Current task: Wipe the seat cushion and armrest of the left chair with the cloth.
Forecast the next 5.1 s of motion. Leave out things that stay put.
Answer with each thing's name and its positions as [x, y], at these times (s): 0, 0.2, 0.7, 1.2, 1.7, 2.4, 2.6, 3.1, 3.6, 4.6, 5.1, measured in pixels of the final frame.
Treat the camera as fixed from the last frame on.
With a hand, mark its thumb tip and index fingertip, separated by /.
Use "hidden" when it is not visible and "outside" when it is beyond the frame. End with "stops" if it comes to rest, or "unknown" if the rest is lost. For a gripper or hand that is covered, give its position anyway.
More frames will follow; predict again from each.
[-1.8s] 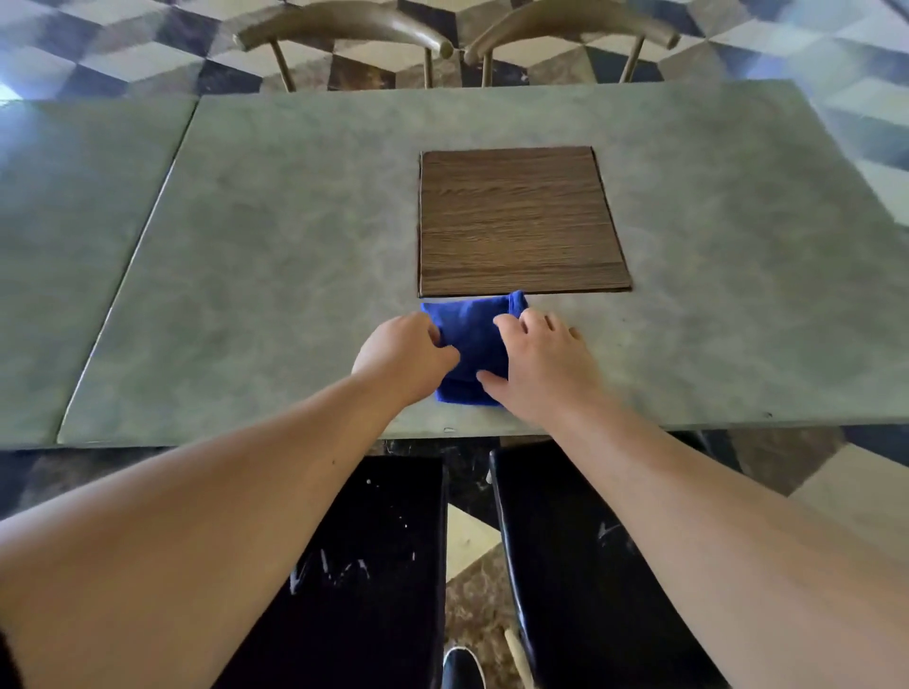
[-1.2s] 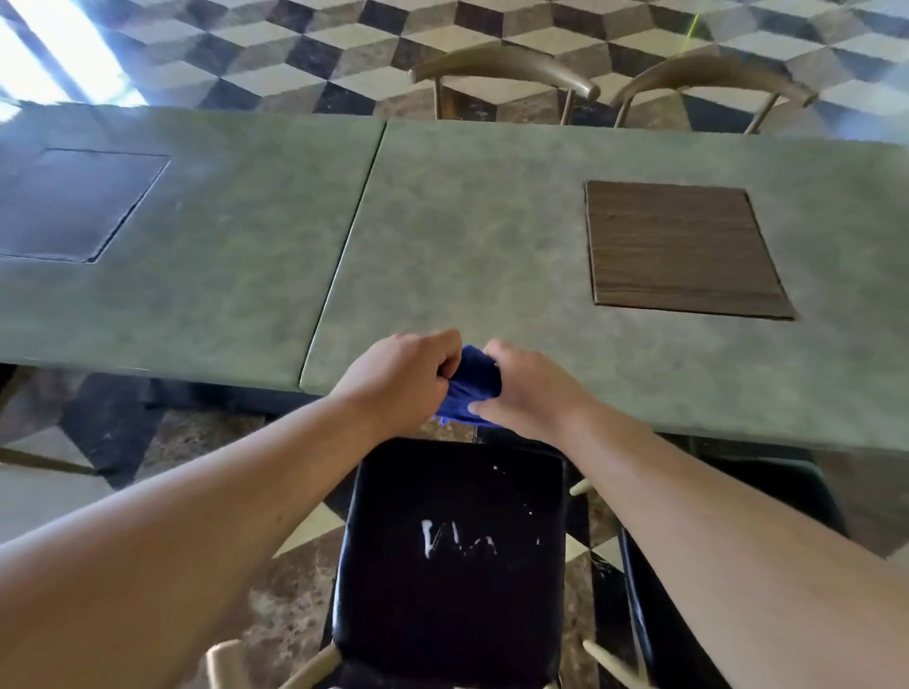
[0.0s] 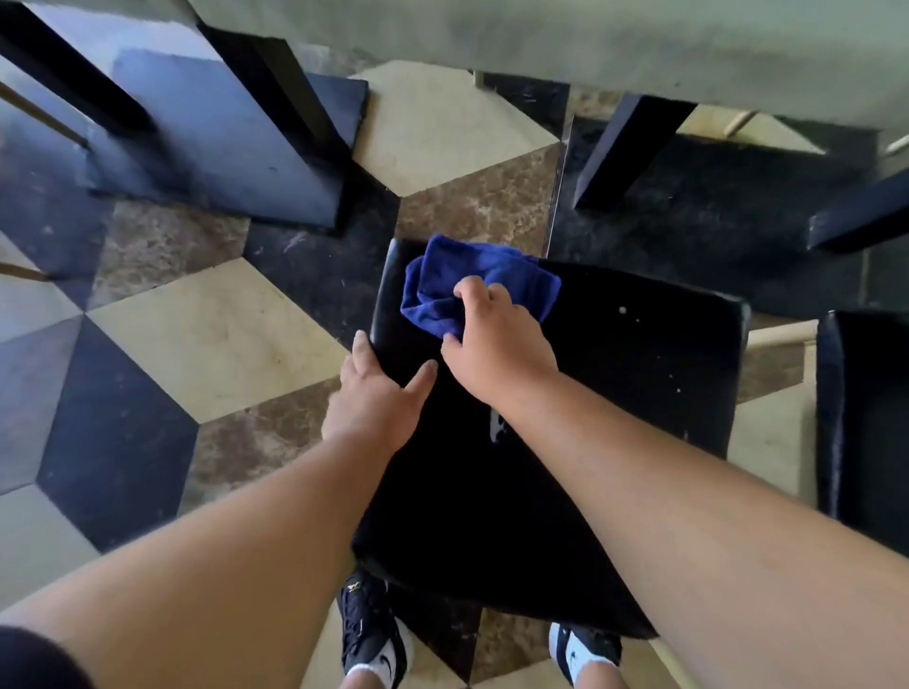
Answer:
blue cloth: [476, 280] [473, 273] [469, 270] [477, 281] [736, 337] [547, 330] [595, 301] [493, 408] [476, 523] [599, 370] [674, 343]
right hand: [449, 329]/[462, 289] [444, 305]/[457, 276] [446, 299]/[451, 269] [452, 312]/[461, 284] [728, 352]/[736, 344] [525, 362]/[524, 337] [573, 326]/[575, 308] [494, 448]/[482, 432] [498, 575]/[476, 555] [595, 418]/[585, 400] [680, 382]/[668, 363]

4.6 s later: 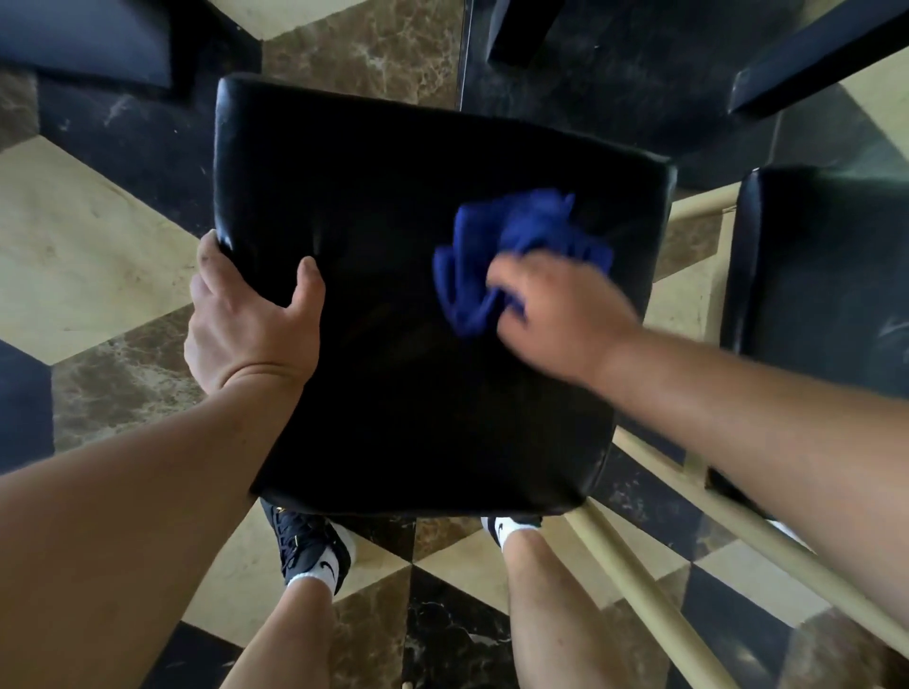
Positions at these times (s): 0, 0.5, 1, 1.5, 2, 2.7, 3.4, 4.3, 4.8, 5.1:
blue cloth: [511, 253] [594, 214] [570, 298] [433, 428] [375, 310] [276, 345] [365, 231] [395, 394] [206, 513] [101, 687]
left hand: [300, 256]/[210, 236] [300, 256]/[209, 238] [299, 257]/[208, 241] [299, 257]/[207, 238] [272, 255]/[209, 236] [177, 205]/[229, 229] [210, 230]/[239, 278] [236, 243]/[226, 282] unknown
right hand: [507, 310]/[497, 290] [599, 259]/[587, 238] [580, 343]/[563, 328] [467, 466]/[447, 456] [352, 380]/[348, 361] [265, 406]/[261, 387] [362, 296]/[358, 275] [382, 430]/[386, 424] [172, 519]/[191, 532] [70, 670]/outside

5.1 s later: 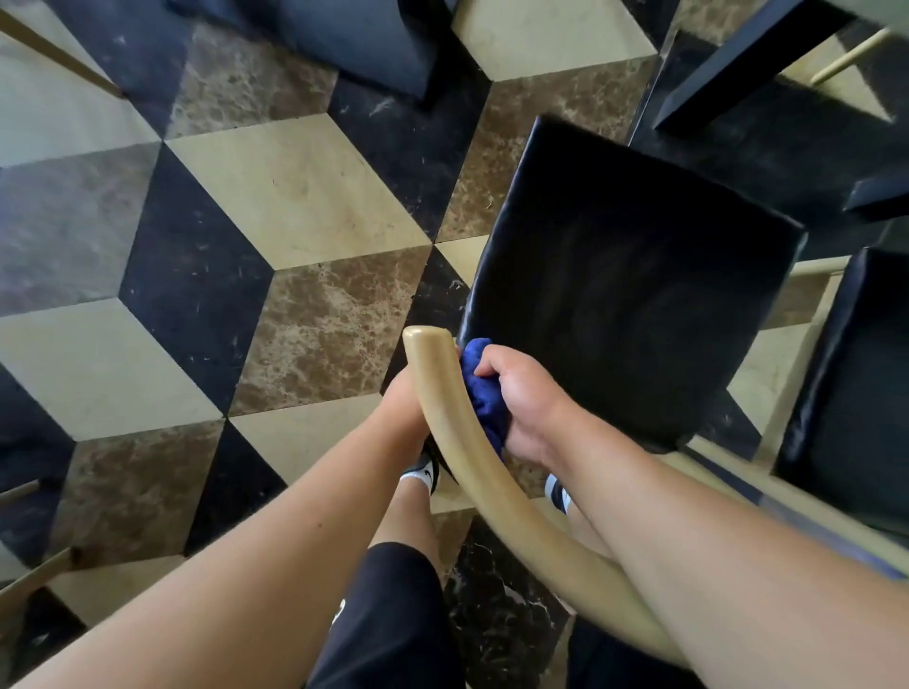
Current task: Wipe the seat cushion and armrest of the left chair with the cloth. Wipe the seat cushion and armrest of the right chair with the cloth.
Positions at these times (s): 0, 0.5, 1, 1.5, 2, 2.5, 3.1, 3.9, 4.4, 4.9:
blue cloth: [484, 391] [450, 332] [550, 558] [880, 656] [752, 542] [686, 503] outside outside outside outside
right hand: [472, 379]/[453, 388] [408, 399]/[452, 370] [526, 620]/[559, 519] outside/[875, 639] [768, 545]/[780, 554] [703, 498]/[712, 510] outside outside outside outside

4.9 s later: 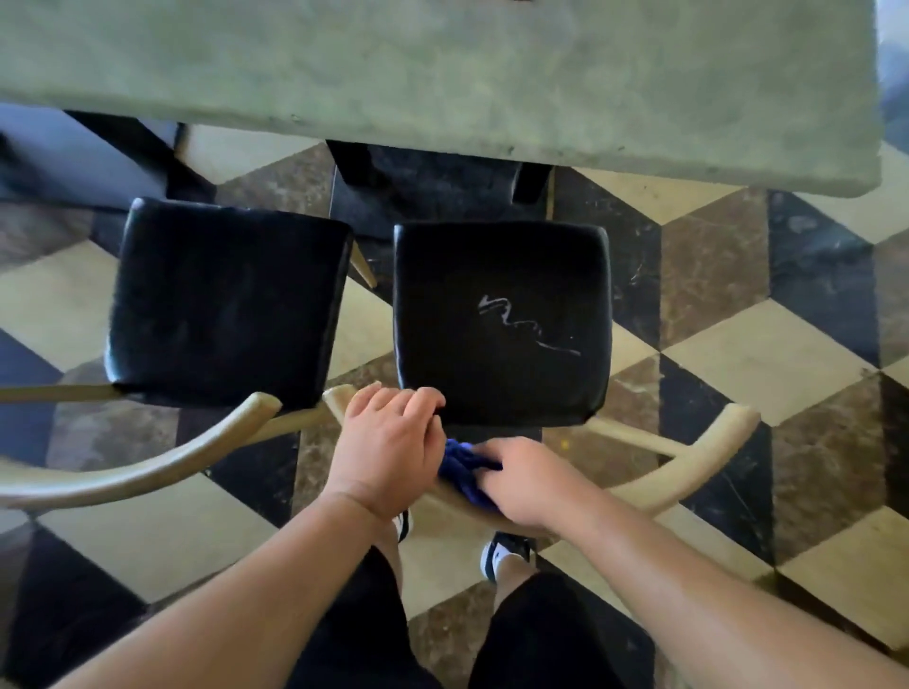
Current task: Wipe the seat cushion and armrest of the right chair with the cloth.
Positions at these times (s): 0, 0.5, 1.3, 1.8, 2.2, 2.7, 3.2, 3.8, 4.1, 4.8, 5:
blue cloth: [466, 470] [386, 398] [609, 486] [588, 439] [640, 450] [542, 278] [510, 265] [405, 245] [525, 232] [411, 250] [413, 251]
left hand: [429, 418]/[431, 408] [368, 385]/[374, 367] [575, 492]/[540, 503] [625, 554]/[576, 509] [623, 480]/[573, 488] [440, 319]/[405, 289] [430, 311]/[394, 295] stops
right hand: [482, 471]/[463, 461] [394, 402]/[385, 401] [661, 488]/[641, 500] [595, 457]/[599, 443] [658, 434]/[665, 436] [562, 286]/[553, 262] [515, 277]/[518, 265] [421, 252]/[413, 245] [540, 249]/[534, 235] [418, 263]/[415, 252] [423, 262]/[417, 248]

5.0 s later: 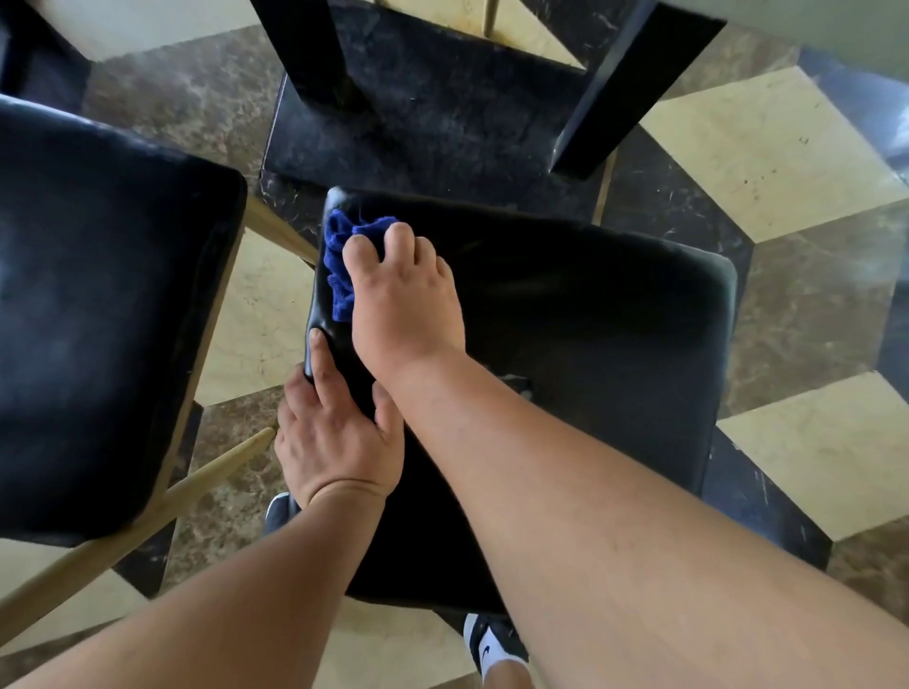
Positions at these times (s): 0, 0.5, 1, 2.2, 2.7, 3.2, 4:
blue cloth: [352, 260] [483, 275] [664, 292] [665, 311] [570, 325] [404, 362] [624, 326]
right hand: [370, 287]/[363, 252] [505, 307]/[498, 272] [653, 331]/[679, 307] [680, 359]/[678, 326] [567, 370]/[577, 341] [397, 388]/[413, 378] [639, 369]/[641, 334]

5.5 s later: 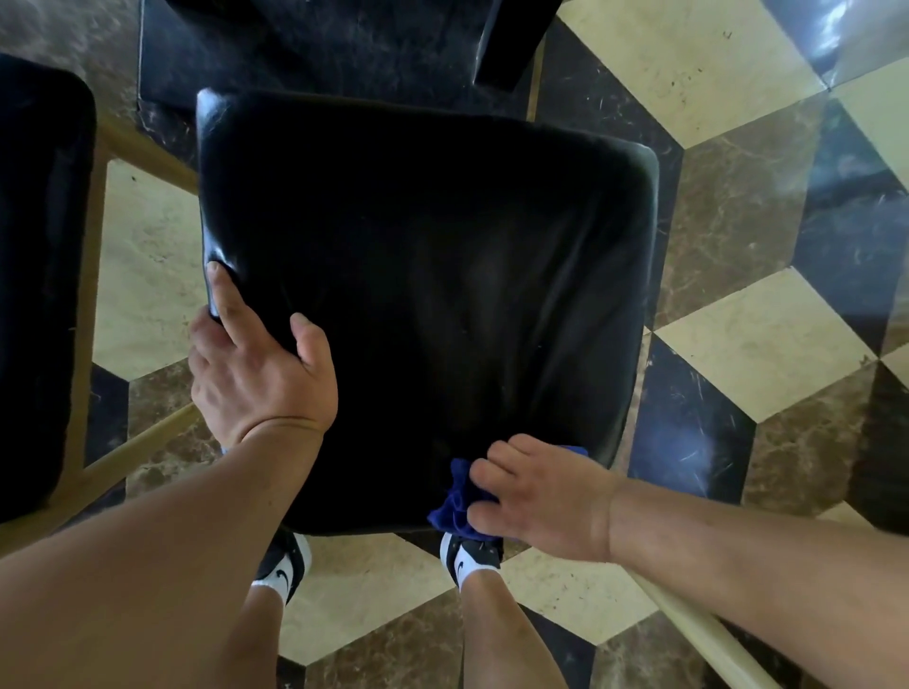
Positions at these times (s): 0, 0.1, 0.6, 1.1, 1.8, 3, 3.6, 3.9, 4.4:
blue cloth: [469, 499] [474, 500] [589, 252] [545, 485] [339, 315] [213, 389] [508, 206] [330, 447] [438, 271]
left hand: [292, 314]/[210, 273] [292, 314]/[210, 275] [290, 313]/[207, 271] [289, 315]/[209, 275] [292, 313]/[210, 270] [344, 229]/[171, 154] [352, 223]/[191, 144] [351, 214]/[179, 145] [351, 212]/[182, 146]
right hand: [513, 517]/[488, 511] [525, 503]/[496, 502] [627, 282]/[611, 261] [588, 467]/[571, 475] [363, 355]/[359, 329] [221, 399]/[214, 379] [521, 247]/[522, 209] [361, 477]/[342, 457] [453, 311]/[453, 279]

